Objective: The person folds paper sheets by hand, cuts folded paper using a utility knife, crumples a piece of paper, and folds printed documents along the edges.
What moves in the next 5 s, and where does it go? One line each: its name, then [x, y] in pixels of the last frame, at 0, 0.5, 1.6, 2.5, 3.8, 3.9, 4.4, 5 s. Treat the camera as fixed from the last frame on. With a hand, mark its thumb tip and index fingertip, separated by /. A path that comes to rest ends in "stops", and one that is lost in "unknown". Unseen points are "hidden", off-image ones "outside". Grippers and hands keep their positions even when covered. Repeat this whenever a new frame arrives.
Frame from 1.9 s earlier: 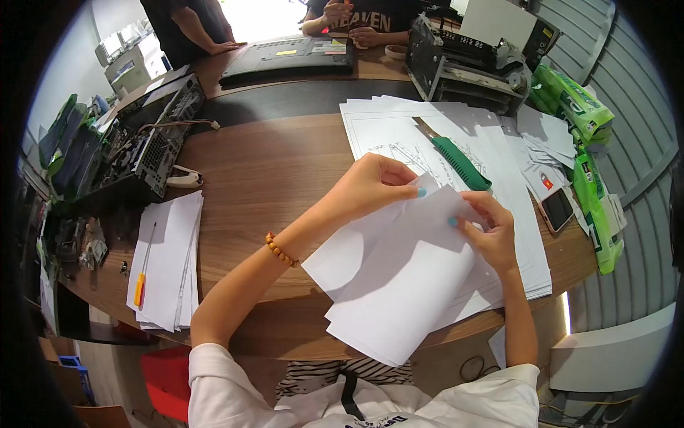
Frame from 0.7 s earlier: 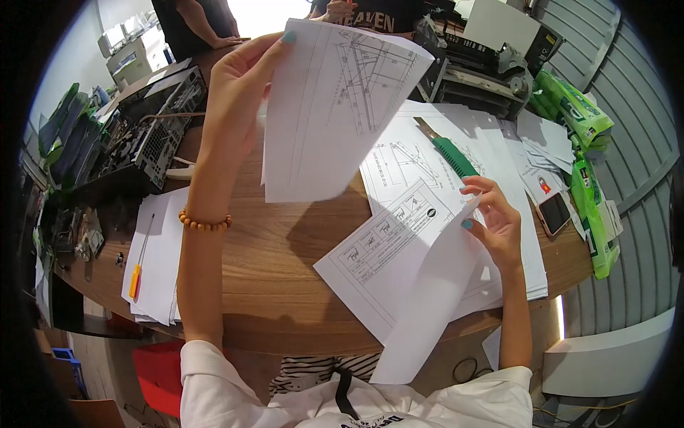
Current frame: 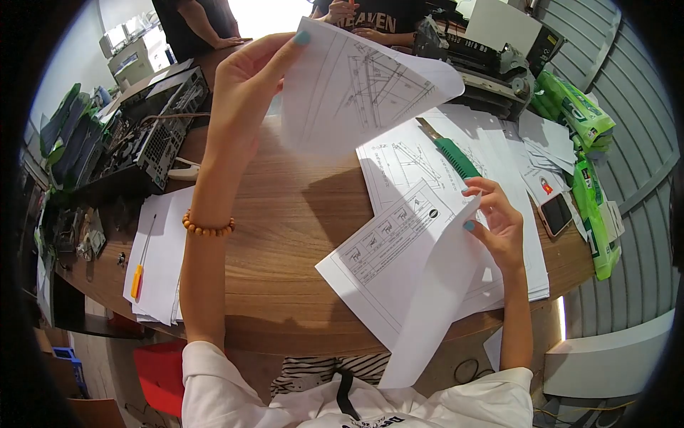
white paper sheets with printed drawings: [358, 86] [358, 108] [355, 120] [351, 130] [363, 117] [364, 118] [366, 127] [374, 123]
left hand: [303, 43]/[307, 40] [316, 50]/[323, 44] [324, 52]/[332, 47] [323, 52]/[334, 50] [342, 53]/[351, 52] [344, 54]/[352, 53] [346, 55]/[354, 55] [349, 58]/[357, 57]

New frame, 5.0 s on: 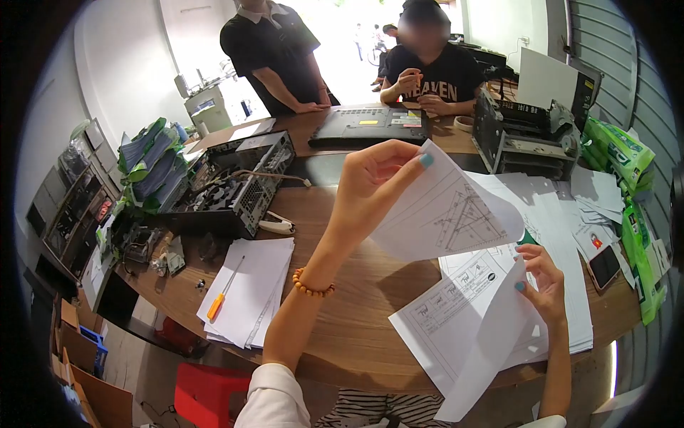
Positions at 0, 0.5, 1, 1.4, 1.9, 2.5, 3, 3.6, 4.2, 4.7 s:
white paper sheets with printed drawings: [444, 209] [440, 210] [439, 217] [436, 220] [441, 203] [438, 210] [423, 225] [417, 266] [432, 280] [447, 311]
white paper sheet with title block: [489, 337] [491, 338] [489, 339] [491, 338] [494, 338] [495, 337] [507, 338] [519, 333] [523, 333] [508, 360]
left hand: [427, 162]/[431, 157] [428, 166]/[430, 157] [429, 167]/[429, 158] [430, 168]/[431, 159] [426, 164]/[427, 159] [427, 167]/[428, 157] [416, 155]/[413, 155] [454, 205]/[441, 204] [465, 213]/[458, 220] [467, 215]/[461, 227]
right hand: [515, 287]/[518, 272] [516, 286]/[520, 271] [516, 286]/[520, 271] [517, 286]/[520, 272] [517, 286]/[521, 271] [516, 286]/[521, 271] [520, 284]/[524, 269] [530, 278]/[525, 270] stops

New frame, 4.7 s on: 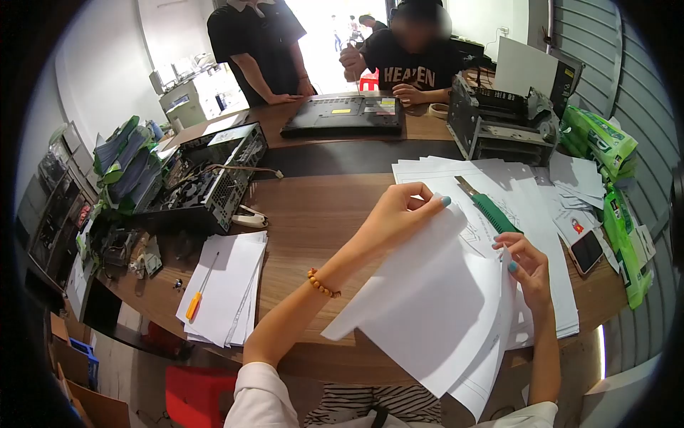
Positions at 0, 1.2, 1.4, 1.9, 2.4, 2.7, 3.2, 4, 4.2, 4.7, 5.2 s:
white paper sheets with printed drawings: [425, 300] [461, 339] [464, 343] [456, 319] [461, 247] [481, 151] [488, 168] [490, 162] [493, 158] [479, 165] [481, 165]
white paper sheet with title block: [492, 348] [502, 283] [502, 283] [516, 270] hidden hidden hidden hidden hidden hidden hidden
left hand: [442, 201]/[435, 214] [441, 253]/[423, 242] [440, 272]/[421, 242] [437, 255]/[436, 242] [418, 153]/[384, 109] [438, 168]/[419, 128] [435, 172]/[418, 138] [445, 172]/[447, 185] [443, 172]/[443, 181] [435, 170]/[435, 172] [433, 169]/[435, 173]
right hand: [506, 268]/[505, 259] [570, 243]/[560, 255] [570, 243]/[560, 256] [560, 241]/[544, 241] [523, 230]/[518, 211] [545, 189]/[544, 170] [522, 206]/[528, 189] [521, 202]/[533, 182] [525, 200]/[537, 179] [515, 206]/[517, 191] [520, 207]/[529, 181]

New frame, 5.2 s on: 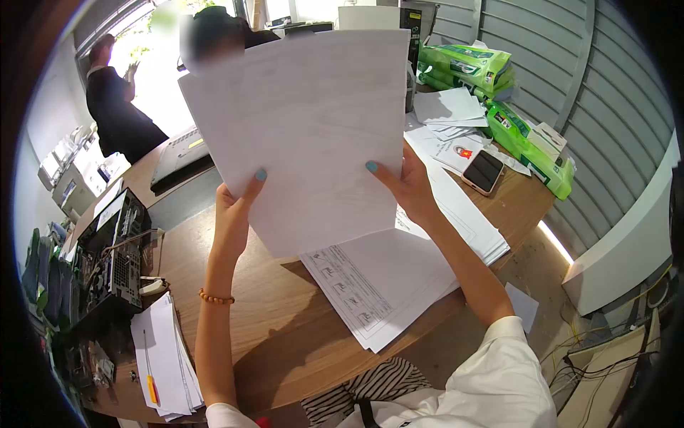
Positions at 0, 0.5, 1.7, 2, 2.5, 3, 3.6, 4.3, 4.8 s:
white paper sheets with printed drawings: [310, 144] [310, 155] [297, 246] [297, 247] [305, 234] [308, 234] [310, 228] [274, 223] [201, 310]
left hand: [260, 172]/[269, 173] [254, 197]/[258, 196] [287, 216]/[283, 219] [282, 212]/[283, 221] [279, 199]/[283, 212] [286, 202]/[288, 210] [273, 196]/[283, 207] [245, 182]/[252, 181] [257, 283]/[253, 263]
right hand: [371, 165]/[375, 135] [374, 166]/[368, 155] [358, 194]/[345, 191] [356, 199]/[346, 194] [343, 206]/[337, 207] [344, 204]/[340, 209] [351, 201]/[344, 210] [374, 161]/[373, 138] [300, 256]/[288, 242]

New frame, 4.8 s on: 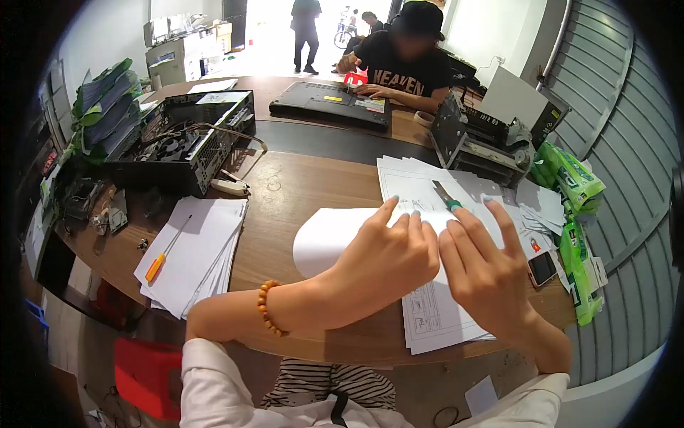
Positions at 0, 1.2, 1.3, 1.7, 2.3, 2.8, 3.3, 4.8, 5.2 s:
white paper sheets with printed drawings: [333, 238] [455, 263] [450, 258] [416, 279] [396, 246] [408, 246] [399, 261] hidden [393, 262]
green utility knife: hidden hidden hidden hidden [460, 215] [489, 242] [469, 337] [477, 342] [473, 338]
left hand: [407, 245]/[414, 230] [387, 228]/[383, 224] [383, 225]/[378, 219] [360, 208]/[358, 209] [405, 184]/[403, 185] [426, 289]/[433, 239] [417, 278]/[426, 244] unknown
right hand: [463, 245]/[461, 231] [497, 213]/[493, 209] [495, 215]/[492, 210] [488, 246]/[486, 251] [471, 212]/[477, 209] [491, 252]/[495, 243] [470, 354]/[482, 332] [486, 342]/[477, 334] [473, 359]/[481, 331]

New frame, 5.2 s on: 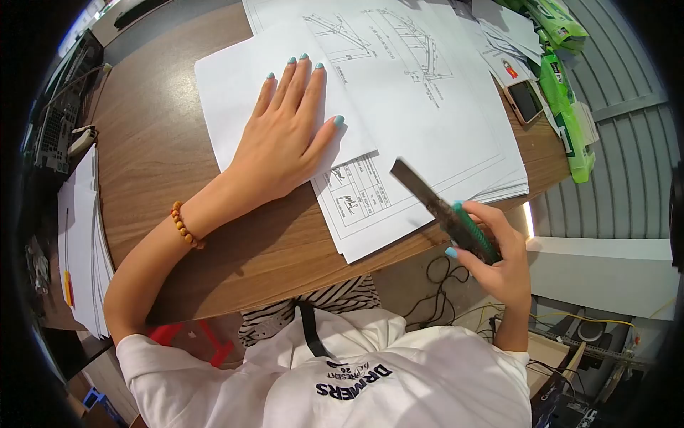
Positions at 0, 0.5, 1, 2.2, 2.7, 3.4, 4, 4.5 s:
white paper sheets with printed drawings: [281, 116] hidden hidden [275, 107] [270, 110] [318, 121] [322, 117] [325, 112]
green utility knife: [451, 217] [430, 204] [426, 196] [411, 158] [388, 125] [419, 207] [421, 203] [427, 194]
right hand: [457, 251]/[464, 206] [439, 227]/[434, 185] [440, 217]/[431, 180] [427, 182]/[415, 142] [407, 145]/[392, 107] [426, 234]/[427, 193] [429, 227]/[431, 187] [442, 222]/[437, 186]

